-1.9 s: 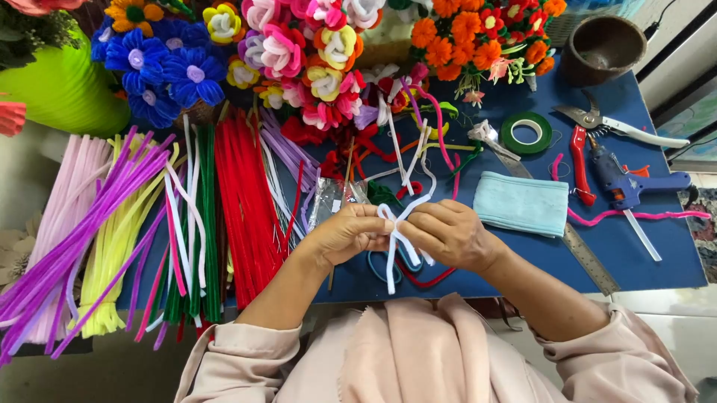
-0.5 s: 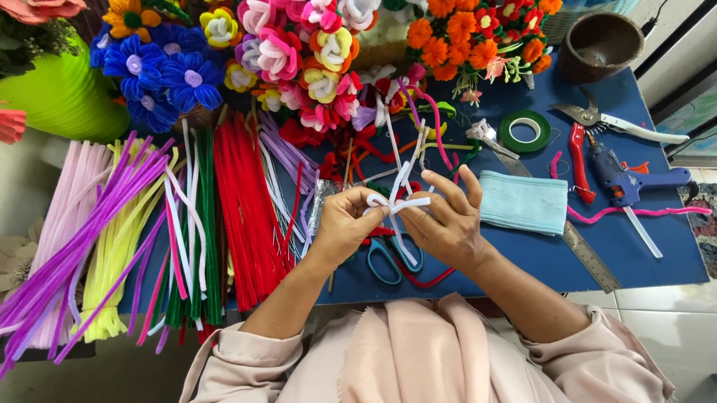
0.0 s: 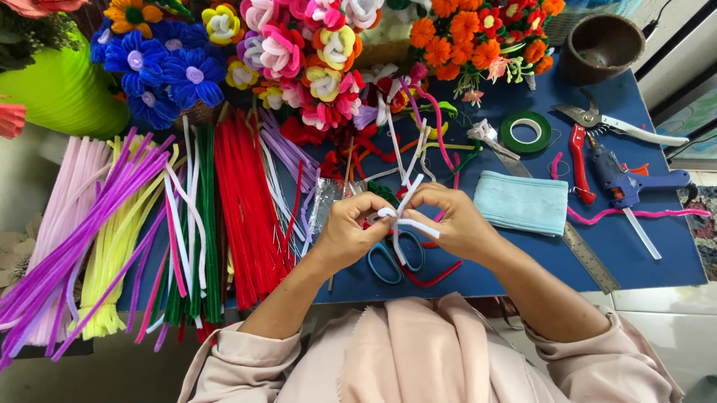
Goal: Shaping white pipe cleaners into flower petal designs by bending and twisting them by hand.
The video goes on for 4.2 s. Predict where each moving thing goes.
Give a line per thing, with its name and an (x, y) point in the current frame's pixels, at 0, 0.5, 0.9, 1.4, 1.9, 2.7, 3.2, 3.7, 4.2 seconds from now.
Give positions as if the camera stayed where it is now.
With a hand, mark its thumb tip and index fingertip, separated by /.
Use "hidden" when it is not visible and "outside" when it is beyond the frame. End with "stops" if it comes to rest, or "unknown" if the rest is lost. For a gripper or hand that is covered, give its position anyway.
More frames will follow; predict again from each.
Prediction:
white pipe cleaner flower: (397, 219) (401, 238) (401, 238) (397, 206) (407, 200) (406, 189) (405, 193) (398, 191) (397, 193)
left hand: (394, 219)/(397, 215) (404, 238)/(401, 232) (405, 238)/(401, 226) (395, 208)/(395, 189) (406, 206)/(402, 201) (406, 196)/(403, 186) (406, 197)/(403, 193) (400, 193)/(397, 190) (398, 193)/(396, 189)
right hand: (402, 214)/(405, 216) (405, 239)/(401, 243) (401, 231)/(404, 237) (409, 210)/(405, 202) (412, 196)/(402, 191) (430, 180)/(435, 167) (430, 172)/(430, 160) (424, 186)/(410, 177) (412, 198)/(401, 193)

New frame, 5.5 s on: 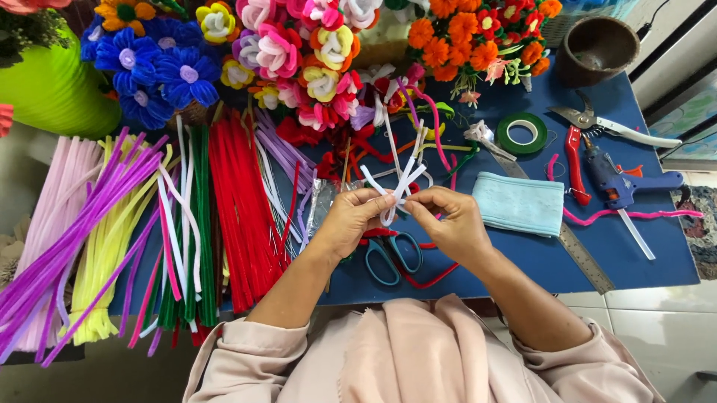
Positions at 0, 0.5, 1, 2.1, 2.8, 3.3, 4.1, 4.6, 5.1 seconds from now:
right hand: (408, 203)/(404, 201) (406, 199)/(403, 197) (399, 199)/(401, 186) (399, 200)/(397, 201) (399, 202)/(397, 206) (394, 210)/(397, 210) (407, 198)/(405, 203) (422, 198)/(418, 187) (430, 201)/(422, 197)

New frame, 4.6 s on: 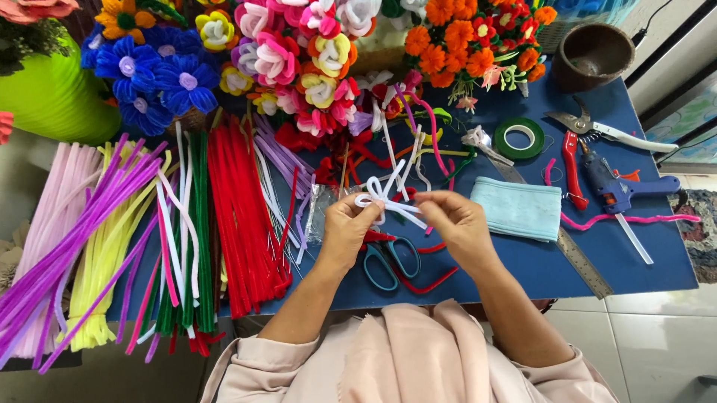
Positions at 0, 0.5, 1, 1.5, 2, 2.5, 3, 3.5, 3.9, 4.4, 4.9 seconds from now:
left hand: (386, 203)/(383, 198) (387, 210)/(385, 203) (384, 205)/(380, 199) (381, 208)/(386, 207) (392, 215)/(398, 204) (390, 215)/(395, 204) stops
right hand: (420, 203)/(416, 192) (428, 205)/(420, 202) (406, 222)/(402, 233) (412, 221)/(411, 224) (416, 212)/(416, 213) (413, 219)/(414, 220) (414, 229)/(409, 230) (398, 226)/(399, 228) (424, 211)/(427, 203) (412, 215)/(412, 215) (411, 208)/(411, 210)

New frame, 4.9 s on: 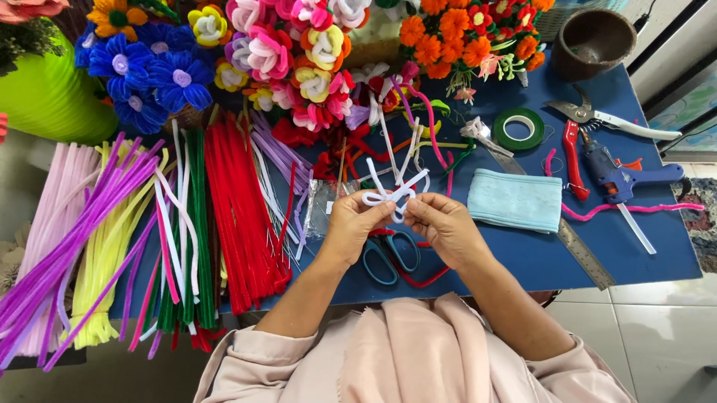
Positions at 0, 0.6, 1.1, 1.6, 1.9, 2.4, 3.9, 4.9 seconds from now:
left hand: (396, 203)/(391, 192) (402, 209)/(397, 202) (402, 212)/(398, 208) (398, 206)/(394, 203) (399, 206)/(395, 199) (392, 204)/(392, 200) (393, 205)/(392, 204) (394, 207)/(394, 213)

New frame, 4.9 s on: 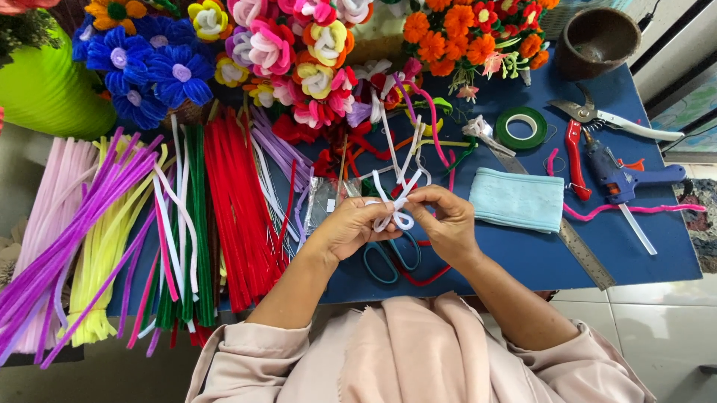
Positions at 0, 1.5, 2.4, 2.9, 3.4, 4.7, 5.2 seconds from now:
white pipe cleaner flower: (394, 209) (388, 200) (391, 207) (390, 194) (392, 195) (386, 191) (401, 195)
left hand: (396, 206)/(396, 212) (395, 203)/(397, 205) (394, 209)/(394, 208) (390, 197)/(390, 193) (388, 194)/(389, 187) (385, 188)/(385, 191) (401, 198)/(399, 195)
right hand: (405, 204)/(409, 198) (395, 203)/(400, 207) (402, 213)/(400, 210) (388, 196)/(390, 205) (404, 198)/(396, 204) (392, 201)/(393, 202) (399, 204)/(399, 204)

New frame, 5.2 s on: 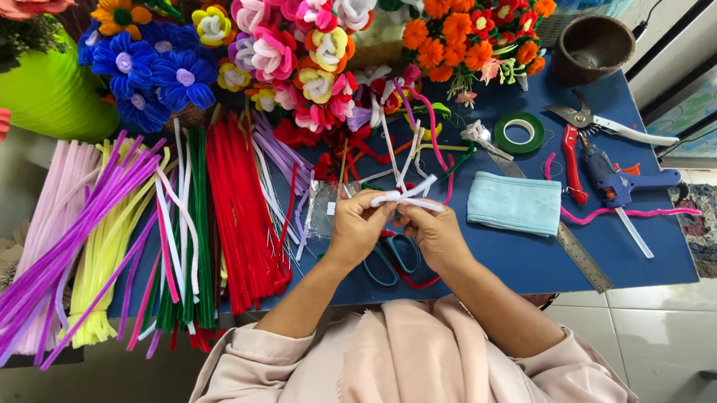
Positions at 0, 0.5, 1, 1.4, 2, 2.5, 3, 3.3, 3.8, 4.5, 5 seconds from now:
right hand: (398, 207)/(398, 206) (412, 196)/(410, 194) (420, 193)/(412, 185) (426, 186)/(417, 177) (418, 181)/(407, 181) (402, 194)/(401, 192) (402, 191)/(404, 189) (403, 192)/(405, 189) (407, 198)/(408, 199) (408, 195)/(410, 195) (398, 207)/(398, 204)

